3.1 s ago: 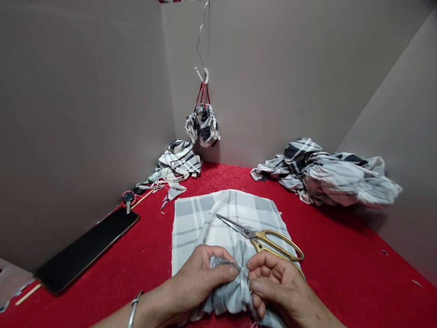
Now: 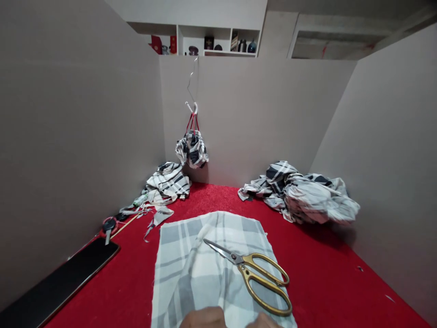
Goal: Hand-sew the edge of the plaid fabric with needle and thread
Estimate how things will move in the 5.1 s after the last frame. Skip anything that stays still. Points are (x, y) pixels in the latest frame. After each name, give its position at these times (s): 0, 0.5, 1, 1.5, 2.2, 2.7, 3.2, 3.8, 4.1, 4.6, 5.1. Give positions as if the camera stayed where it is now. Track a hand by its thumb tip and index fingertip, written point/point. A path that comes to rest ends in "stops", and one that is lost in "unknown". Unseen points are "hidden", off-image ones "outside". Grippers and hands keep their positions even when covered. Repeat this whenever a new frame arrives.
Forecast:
grey and white plaid fabric: hidden hidden (217, 303) (228, 311) (229, 314) (229, 309) (230, 308) (235, 308) (235, 305) (229, 305) (226, 316)
sewing needle with white thread: hidden hidden (277, 245) (304, 221) (292, 222) (282, 224) (269, 302) hidden hidden hidden (302, 290)

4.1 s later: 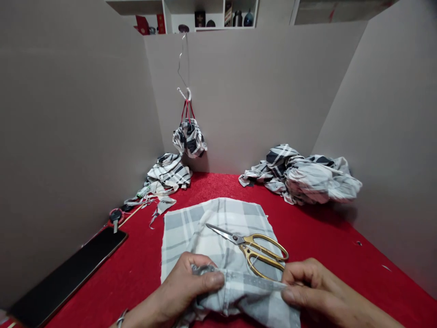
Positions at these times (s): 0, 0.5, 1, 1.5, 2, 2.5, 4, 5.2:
grey and white plaid fabric: (234, 278) (228, 278) (225, 287) (218, 282) (211, 276) (214, 271) (208, 266) (226, 272)
left hand: (225, 275)/(216, 285) (218, 261)/(215, 269) (219, 260)/(221, 269) (218, 303)/(218, 256) (202, 288)/(196, 264) (196, 265)/(195, 252) (187, 239)/(180, 246) (231, 278)/(231, 281)
right hand: (282, 291)/(295, 303) (299, 287)/(313, 308) (287, 277)/(283, 272) (235, 304)/(248, 308) (250, 276)/(261, 283) (251, 278)/(263, 281) (255, 275)/(266, 282) (246, 306)/(254, 314)

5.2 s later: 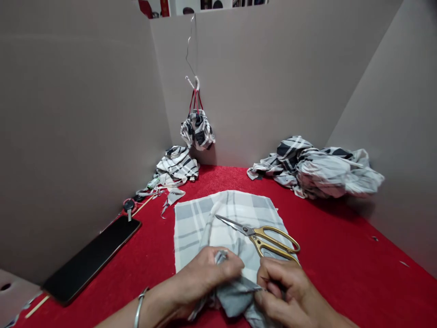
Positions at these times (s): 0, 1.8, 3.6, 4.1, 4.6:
grey and white plaid fabric: (240, 260) (241, 264) (252, 278) (252, 278) (249, 270)
sewing needle with white thread: hidden (298, 273) hidden hidden (269, 264)
left hand: (247, 266)/(246, 268) (229, 251)/(223, 257) (263, 292)/(251, 278) (259, 287)/(248, 288) (254, 270)/(245, 269)
right hand: (261, 293)/(270, 300) (299, 280)/(296, 280) unknown

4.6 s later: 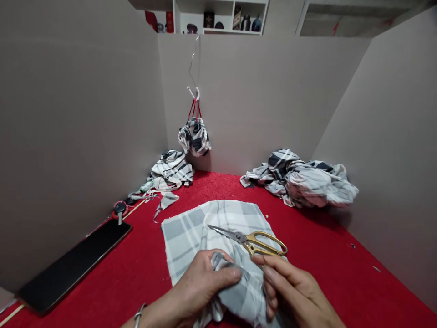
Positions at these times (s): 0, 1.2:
sewing needle with white thread: (259, 267) (261, 293)
left hand: (245, 273)/(237, 272) (247, 287)/(249, 288)
right hand: (264, 269)/(249, 261) (265, 298)/(259, 287)

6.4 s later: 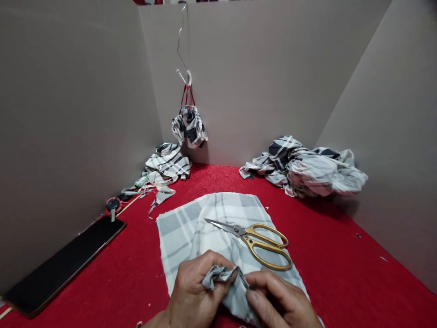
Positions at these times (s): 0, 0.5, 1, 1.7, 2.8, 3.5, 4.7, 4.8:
sewing needle with white thread: hidden (246, 283) (248, 289) (249, 292) (248, 292) (248, 293) (247, 290) (247, 290)
left hand: (230, 275)/(234, 279) (242, 284)/(236, 274) (238, 281)/(230, 289) (234, 283)/(229, 289) (235, 284)/(232, 291) (236, 292)/(235, 295) (232, 279)/(224, 282) (232, 280)/(223, 283)

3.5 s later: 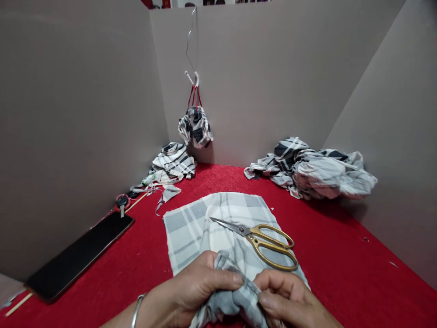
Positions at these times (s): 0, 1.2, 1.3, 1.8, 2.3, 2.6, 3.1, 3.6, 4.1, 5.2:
left hand: (244, 287)/(242, 290) (240, 274)/(232, 278) (240, 276)/(230, 279) (242, 273)/(232, 282) (244, 272)/(230, 282) (242, 276)/(230, 283) (239, 279)/(232, 284) (241, 281)/(234, 285) (244, 286)/(239, 293) (239, 273)/(229, 280)
right hand: (261, 296)/(253, 304) (261, 293)/(248, 298) (260, 291)/(248, 296) (256, 287)/(245, 295) (258, 290)/(249, 297) (258, 292)/(249, 302) (260, 297)/(248, 303) (261, 293)/(249, 302) (260, 297)/(256, 309) (260, 289)/(249, 298)

